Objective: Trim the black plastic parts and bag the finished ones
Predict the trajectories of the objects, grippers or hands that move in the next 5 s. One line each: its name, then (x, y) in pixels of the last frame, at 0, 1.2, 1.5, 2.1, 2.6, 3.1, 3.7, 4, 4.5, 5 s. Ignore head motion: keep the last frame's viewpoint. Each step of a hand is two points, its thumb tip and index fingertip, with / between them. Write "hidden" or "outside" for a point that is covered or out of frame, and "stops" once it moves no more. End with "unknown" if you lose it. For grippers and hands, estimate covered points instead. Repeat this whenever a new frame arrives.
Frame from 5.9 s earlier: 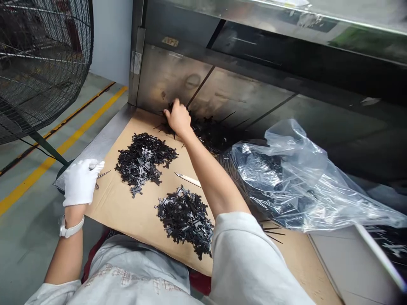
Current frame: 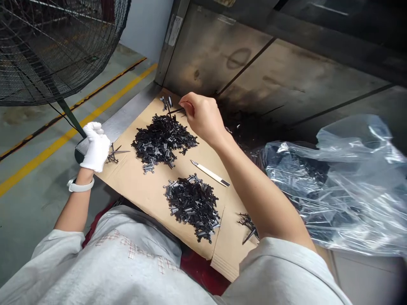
black plastic sprue with molded parts: (169, 108) (159, 122) (126, 140) (114, 145) (113, 143) (114, 137) (111, 136) (109, 135) (124, 132) (127, 133)
left hand: (106, 137)/(97, 126) (78, 114)/(106, 112) (86, 111)/(106, 114) (93, 115)/(113, 120) (84, 115)/(95, 118) (94, 125)/(103, 125) (102, 143)/(105, 134) (95, 133)/(94, 130) (88, 128)/(95, 134) (135, 142)/(129, 138)
right hand: (187, 104)/(177, 106) (173, 119)/(165, 120) (138, 132)/(131, 135) (118, 135)/(117, 141) (122, 133)/(117, 137) (126, 127)/(119, 131) (125, 128)/(119, 132) (123, 129)/(118, 133) (138, 123)/(132, 127) (139, 132)/(132, 124)

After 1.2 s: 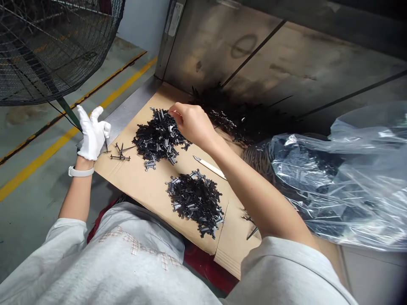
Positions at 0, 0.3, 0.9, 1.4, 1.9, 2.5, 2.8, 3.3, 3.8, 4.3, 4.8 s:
black plastic sprue with molded parts: (160, 118) (127, 137) (115, 143) (114, 141) (114, 134) (112, 133) (109, 133) (125, 129) (128, 130) (133, 118) (139, 124)
left hand: (77, 112)/(105, 109) (86, 109)/(106, 112) (93, 113)/(113, 117) (83, 113)/(95, 115) (94, 123)/(103, 122) (103, 141)/(106, 132) (95, 132)/(95, 128) (88, 126)/(96, 132) (135, 139)/(130, 135) (130, 123)/(125, 124) (134, 121)/(129, 132)
right hand: (175, 114)/(167, 116) (138, 129)/(132, 132) (119, 132)/(118, 138) (122, 130)/(118, 135) (126, 124)/(119, 128) (126, 125)/(120, 129) (123, 126)/(119, 131) (139, 119)/(133, 124) (139, 128)/(132, 121) (145, 115)/(142, 116) (150, 109)/(153, 128)

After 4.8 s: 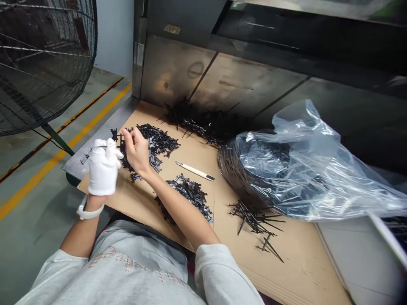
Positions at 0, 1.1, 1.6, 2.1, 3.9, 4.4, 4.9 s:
small bunch of bare black sprues: (108, 168) (108, 168) (108, 168) (108, 168) (97, 167) (130, 174) (184, 184)
left hand: (113, 139)/(110, 148) (113, 136)/(110, 145) (102, 132)/(100, 147) unknown
right hand: (124, 127)/(131, 143) (127, 127)/(127, 146) (120, 125)/(120, 144) (146, 127)/(149, 133) (240, 280)/(239, 278) (253, 242)/(298, 243) (237, 217)/(253, 214)

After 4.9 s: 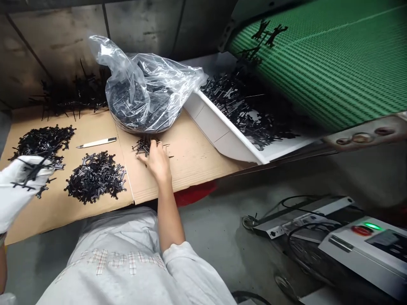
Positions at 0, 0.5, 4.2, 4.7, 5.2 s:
small bunch of bare black sprues: (52, 167) (98, 132) hidden hidden hidden
large bunch of bare black sprues: (148, 147) (158, 150) hidden hidden hidden
pile of trimmed black plastic parts: (96, 176) (96, 176) (96, 176) (96, 176) (114, 183)
right hand: (139, 156)/(150, 146) (157, 155)/(156, 150) outside (227, 221)/(220, 221) (123, 206)/(109, 183)

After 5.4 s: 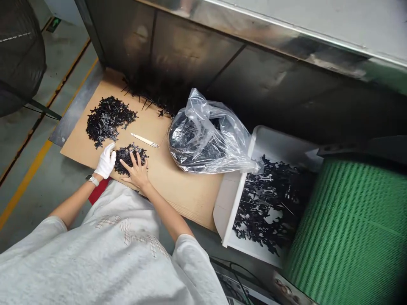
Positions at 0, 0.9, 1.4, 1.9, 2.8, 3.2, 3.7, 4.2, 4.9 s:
left hand: (113, 151)/(113, 145) (189, 127)/(200, 129) (180, 125)/(176, 131) (165, 131)/(162, 134) (164, 128)/(158, 134) (160, 126)/(155, 133) (158, 125)/(154, 133) stops
right hand: (120, 179)/(120, 160) (120, 163)/(118, 152) (122, 161)/(119, 152) (146, 163)/(151, 158) (162, 182)/(160, 170) (128, 174)/(125, 157) (111, 163)/(110, 151) (122, 175)/(123, 154) (130, 165)/(127, 158)

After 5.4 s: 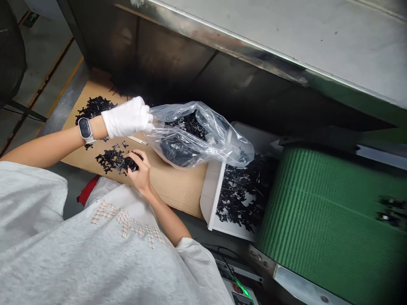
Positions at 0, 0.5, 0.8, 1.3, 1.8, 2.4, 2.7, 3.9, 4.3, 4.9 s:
pile of trimmed black plastic parts: (113, 159) (113, 159) (113, 159) (113, 158) (119, 157) (125, 156) (127, 156) (125, 161) (125, 161) (122, 158)
handful of black plastic parts: (131, 164) (193, 123) hidden hidden hidden hidden hidden hidden hidden hidden
handful of black plastic parts: hidden hidden hidden hidden hidden hidden hidden (153, 162) (196, 131) hidden
left hand: (144, 121)/(143, 128) (147, 128)/(144, 134) (149, 124)/(146, 131) (147, 126)/(145, 132) (150, 126)/(146, 132) (152, 123)/(147, 130) (150, 123)/(144, 129) (147, 123)/(143, 130) (153, 125)/(148, 131) (151, 125)/(145, 132)
right hand: (130, 165)/(124, 156) (188, 127)/(185, 120) (181, 154)/(175, 144) (124, 163)/(133, 150) (101, 166)/(98, 153) (105, 167)/(101, 159) (111, 165)/(112, 150) (143, 158)/(145, 157) (191, 127)/(193, 125) (118, 170)/(119, 151)

